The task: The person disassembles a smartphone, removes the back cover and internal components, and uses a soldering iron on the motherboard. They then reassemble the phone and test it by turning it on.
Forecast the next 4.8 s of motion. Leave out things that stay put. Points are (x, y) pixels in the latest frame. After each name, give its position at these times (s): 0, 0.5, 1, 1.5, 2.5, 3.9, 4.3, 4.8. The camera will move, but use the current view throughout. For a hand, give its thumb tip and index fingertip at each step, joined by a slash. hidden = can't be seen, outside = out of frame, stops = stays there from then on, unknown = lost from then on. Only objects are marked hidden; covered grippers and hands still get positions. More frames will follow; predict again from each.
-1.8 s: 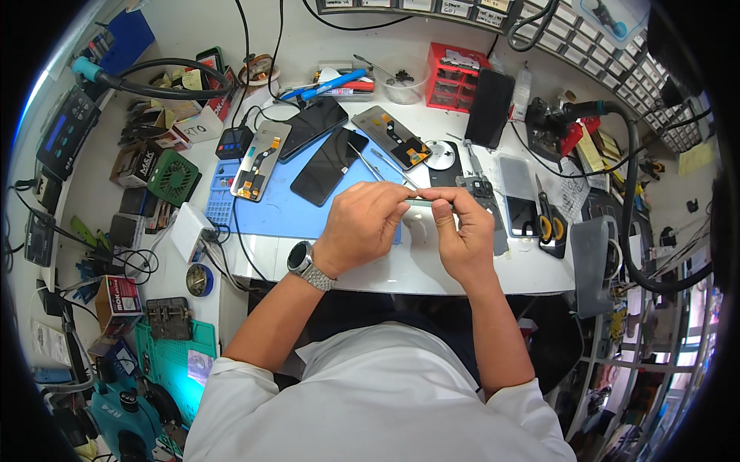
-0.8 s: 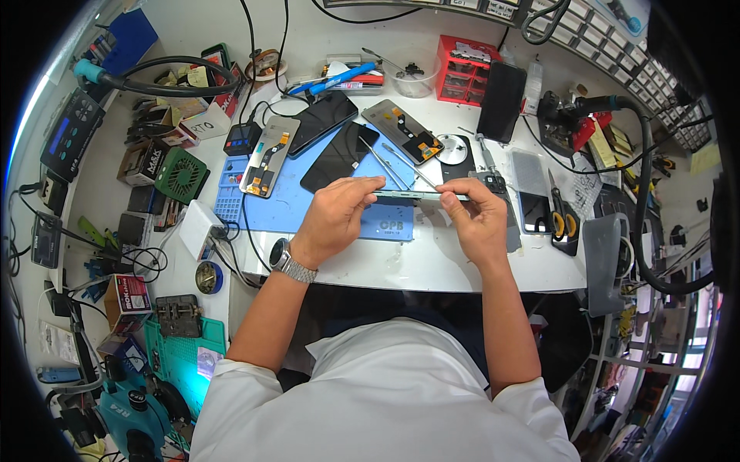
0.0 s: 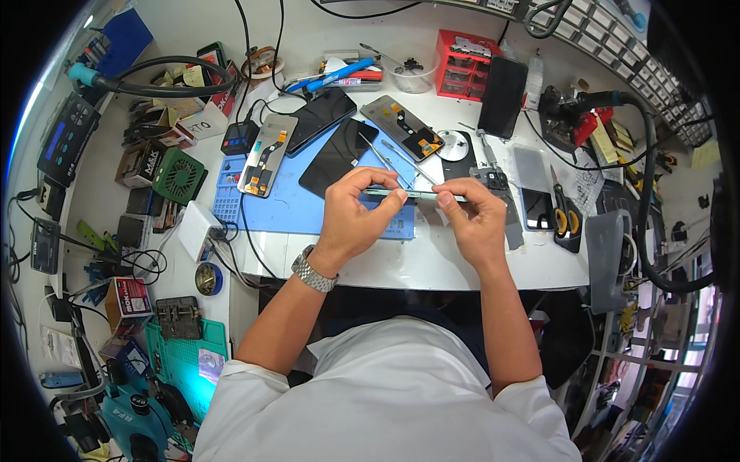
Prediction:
green-edged smartphone with no back cover: (414, 194) (413, 195) (412, 198) (413, 198) (353, 243) (332, 253) (328, 251) (326, 248)
left hand: (401, 196)/(395, 187) (391, 196)/(393, 188) (390, 198)/(390, 190) (402, 202)/(390, 188) (349, 243)/(331, 186) (296, 268)/(343, 198) (306, 266)/(333, 195) (318, 252)/(320, 190)
right hand: (439, 194)/(436, 189) (438, 198)/(435, 191) (435, 201)/(433, 194) (436, 201)/(434, 194) (377, 265)/(380, 242) (374, 279)/(376, 275) (371, 278)/(371, 268) (375, 281)/(378, 267)

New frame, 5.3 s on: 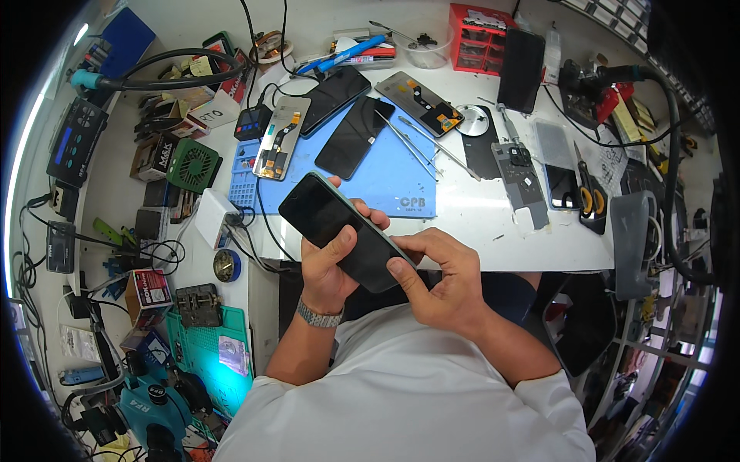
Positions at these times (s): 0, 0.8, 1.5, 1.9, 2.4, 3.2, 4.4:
green-edged smartphone with no back cover: (345, 231) (347, 233) (342, 230) (342, 232) (344, 231) (346, 250) (395, 252)
gray precision screwdriver: (510, 126) (510, 126) (510, 126) (510, 126) (510, 126) (539, 103) (540, 169)
left hand: (346, 232)/(334, 177) (375, 234)/(339, 176) (345, 243)/(332, 169) (347, 246)/(336, 170) (344, 241)/(332, 173) (288, 203)/(362, 206) (385, 228)/(423, 214)
right hand: (394, 262)/(396, 244) (398, 249)/(399, 236) (386, 273)/(388, 253) (385, 274)/(387, 256) (444, 205)/(443, 187) (528, 102)/(528, 100) (531, 183)/(542, 176)

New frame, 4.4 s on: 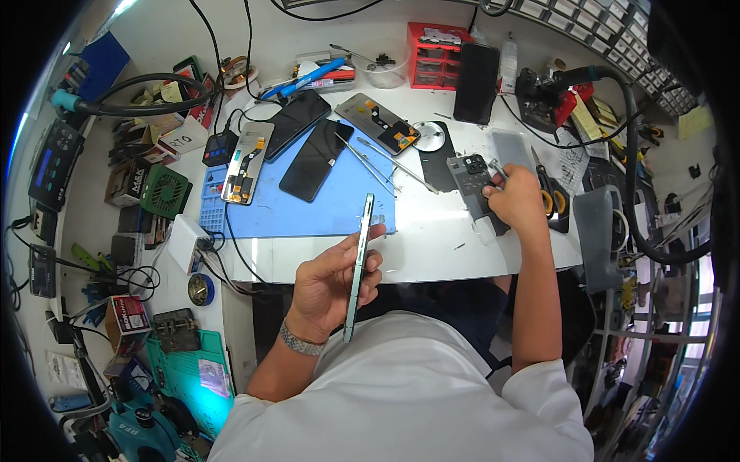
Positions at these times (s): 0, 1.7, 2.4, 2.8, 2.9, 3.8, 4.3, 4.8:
green-edged smartphone with no back cover: (358, 268) (380, 291) (361, 235) (360, 239) stops
gray precision screwdriver: (497, 177) (463, 200) (493, 82) (481, 81) (480, 80) (492, 102) (494, 118) (498, 115)
left hand: (346, 246)/(383, 230) (374, 268)/(409, 257) (340, 234)/(356, 200) (324, 230)/(370, 210) (323, 230)/(371, 211) (325, 230)/(372, 217) stops
right hand: (491, 191)/(501, 184) (428, 211)/(429, 190) (456, 91)/(497, 83) (459, 89)/(495, 78) (459, 89)/(496, 77) (491, 117)/(481, 92) (491, 129)/(476, 111) (495, 123)/(486, 108)

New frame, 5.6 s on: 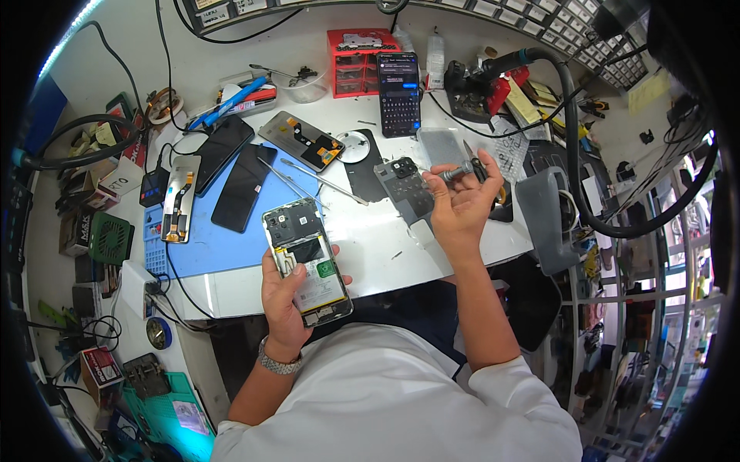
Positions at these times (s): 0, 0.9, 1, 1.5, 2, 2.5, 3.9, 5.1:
green-edged smartphone with no back cover: (306, 262) (314, 237) stops
gray precision screwdriver: (458, 172) (445, 171) (448, 175) (394, 228) (396, 240) (392, 242) (373, 249) (377, 251)
left hand: (301, 267)/(299, 235) (341, 277)/(338, 251) (343, 275)/(341, 251) (344, 268)/(341, 250) (348, 267)/(345, 257) (352, 269)/(347, 257) (349, 269)/(340, 240) (348, 267)/(337, 239)
right hand: (434, 176)/(462, 154) (422, 177)/(447, 153) (425, 178)/(456, 155) (373, 236)/(415, 204) (373, 249)/(418, 219) (369, 253)/(412, 225) (368, 258)/(388, 234) (371, 261)/(395, 236)

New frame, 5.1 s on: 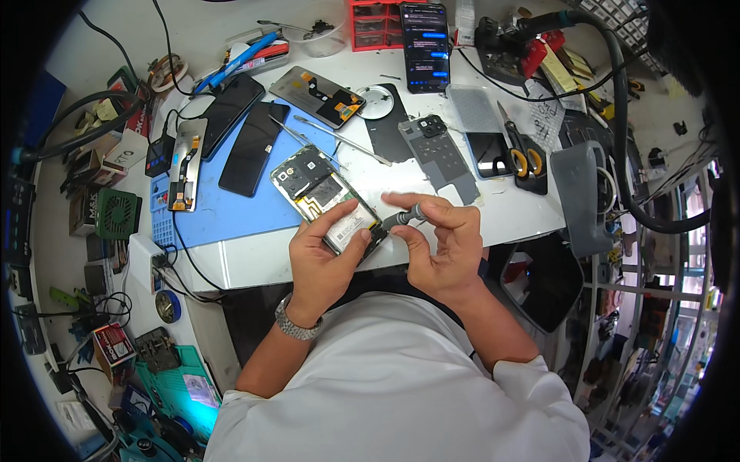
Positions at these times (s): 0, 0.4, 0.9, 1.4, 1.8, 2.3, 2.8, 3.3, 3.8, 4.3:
gray precision screwdriver: (400, 218) (397, 228) (421, 207) (479, 139) (471, 131) (464, 135) (409, 199) (411, 201) (418, 202) (418, 200)
left hand: (367, 234)/(356, 203) (366, 236)/(354, 204) (365, 238)/(348, 197) (360, 241)/(349, 199) (362, 240)/(354, 209) (365, 240)/(357, 207) (364, 229)/(361, 213) stops
right hand: (393, 229)/(421, 203) (392, 234)/(418, 216) (400, 220)/(445, 191) (461, 145)/(498, 124) (453, 136)/(488, 115) (441, 143)/(483, 117) (392, 215)/(437, 173) (392, 217)/(437, 176) (399, 217)/(442, 183) (403, 214)/(436, 181)

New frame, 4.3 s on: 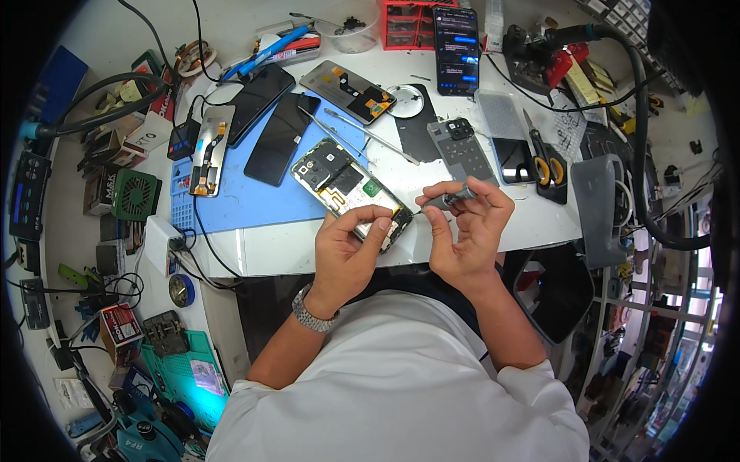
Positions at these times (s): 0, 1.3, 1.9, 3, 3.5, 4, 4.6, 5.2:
gray precision screwdriver: (445, 200) (440, 202) (439, 203) (447, 212) (441, 213) (448, 197) (448, 199) (441, 215)
right hand: (429, 213)/(465, 182) (433, 210)/(459, 191) (421, 213)/(462, 190) (422, 221)/(476, 193) (415, 222)/(465, 196) (430, 205)/(469, 174) (430, 207)/(471, 177) (420, 225)/(461, 201)

